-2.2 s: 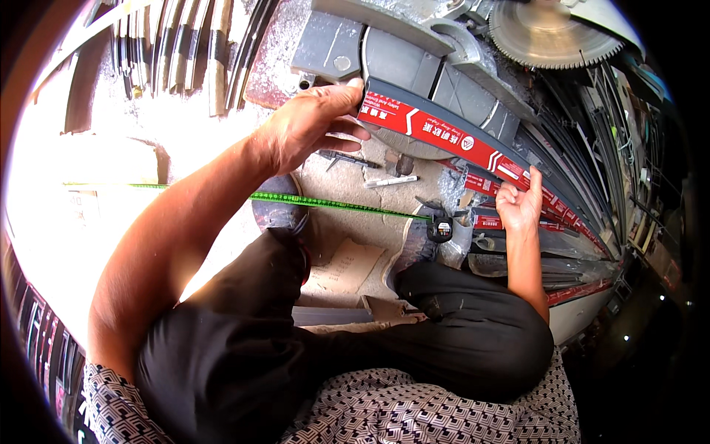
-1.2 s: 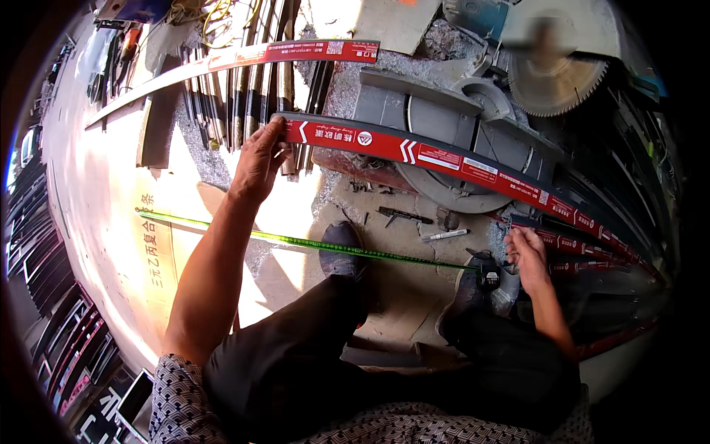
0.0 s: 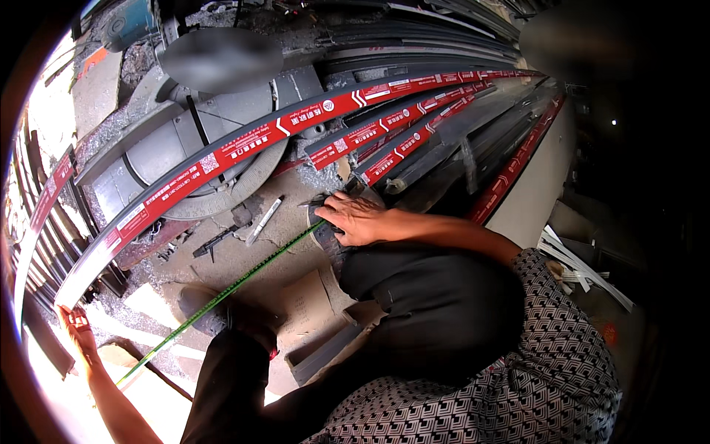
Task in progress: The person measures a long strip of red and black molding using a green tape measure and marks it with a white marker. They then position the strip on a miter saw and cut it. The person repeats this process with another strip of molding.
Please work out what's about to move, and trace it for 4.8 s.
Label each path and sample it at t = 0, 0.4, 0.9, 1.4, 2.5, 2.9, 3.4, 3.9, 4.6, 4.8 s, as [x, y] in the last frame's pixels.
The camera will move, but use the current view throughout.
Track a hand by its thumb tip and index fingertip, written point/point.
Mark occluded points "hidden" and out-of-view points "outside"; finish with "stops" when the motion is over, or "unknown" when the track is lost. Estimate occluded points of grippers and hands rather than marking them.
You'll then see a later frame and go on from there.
red and black molding strip: [272, 130] [259, 132] [219, 143] [200, 153] [216, 140] stops
green tape measure: [244, 277] [238, 291] [180, 320] [164, 310] [182, 261] [211, 242] [200, 241] [191, 244] [204, 239] [213, 233]
left hand: [60, 307]/[63, 300] [81, 280]/[84, 276] [79, 266]/[85, 261] [67, 278]/[77, 273] [153, 281]/[150, 282] [194, 252]/[191, 248] [186, 262]/[176, 253] [180, 266]/[168, 256] [202, 255]/[189, 239] [207, 251]/[195, 233]
right hand: [339, 236]/[322, 213] [339, 231]/[329, 221] [339, 206]/[334, 200] [347, 187]/[343, 182] [322, 179]/[312, 171] [267, 218]/[260, 202] [277, 203]/[273, 189] [281, 194]/[277, 183] [262, 210]/[259, 199] [259, 213]/[256, 199]

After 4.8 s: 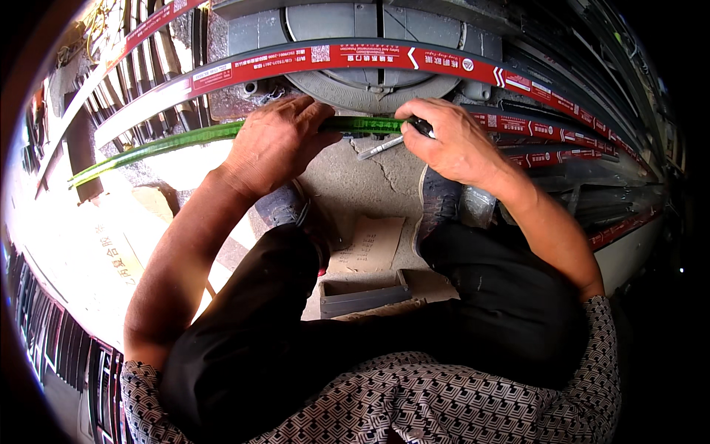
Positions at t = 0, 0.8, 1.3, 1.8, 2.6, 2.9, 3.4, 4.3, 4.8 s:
green tape measure: [346, 124] [288, 74] [266, 71] [272, 68] [286, 62] [290, 61] [294, 60] [302, 61] [280, 64]
left hand: [332, 137]/[328, 113] [267, 85]/[258, 61] [251, 83]/[242, 56] [249, 79]/[244, 51] [238, 80]/[236, 57] [237, 81]/[234, 59] [237, 82]/[233, 58] [260, 85]/[266, 50] [360, 102]/[374, 56]
right hand: [408, 130]/[407, 117] [455, 80]/[451, 69] [427, 66]/[426, 57] [423, 62]/[424, 53] [418, 59]/[426, 54] [415, 59]/[424, 52] [416, 59]/[420, 52] stops

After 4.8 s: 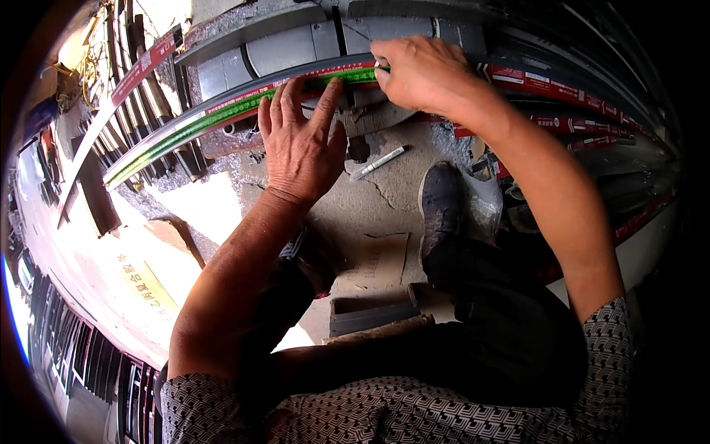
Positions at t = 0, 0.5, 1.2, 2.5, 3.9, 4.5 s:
green tape measure: [250, 103] [254, 102] [254, 102] [264, 98] stops
white marker: [382, 161] [382, 161] [382, 161] [382, 161] [412, 130] [402, 110]
clear marker cap: [357, 175] [357, 175] [357, 175] [357, 175] [379, 150] [368, 129]
left hand: [337, 126]/[340, 78] [358, 124]/[350, 72] [359, 120]/[350, 73] [358, 114]/[352, 69] [358, 116]/[350, 69] [357, 127]/[351, 68]
right hand: [386, 70]/[392, 62] [392, 71]/[388, 62] [389, 70]/[394, 62] [413, 114]/[426, 108] [431, 117]/[434, 131] [416, 100]/[417, 105]

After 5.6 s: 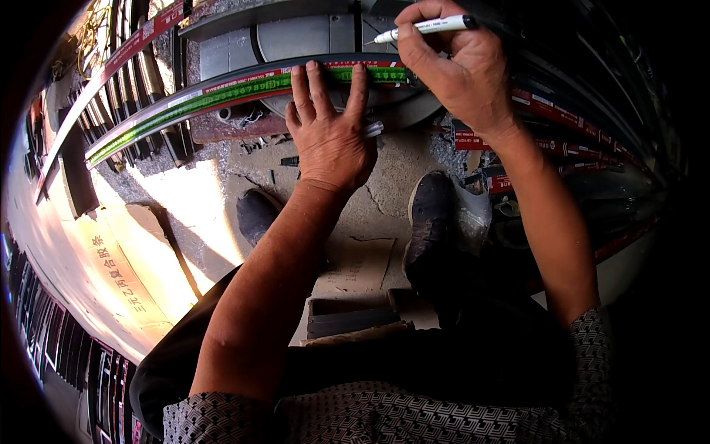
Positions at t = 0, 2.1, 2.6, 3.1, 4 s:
white marker: [426, 27] [376, 48] [376, 48] [376, 47] [396, 35]
right hand: [402, 36]/[406, 31] [372, 57]/[369, 50] [372, 55]/[369, 48] [372, 55]/[370, 49] [381, 41]/[381, 37]

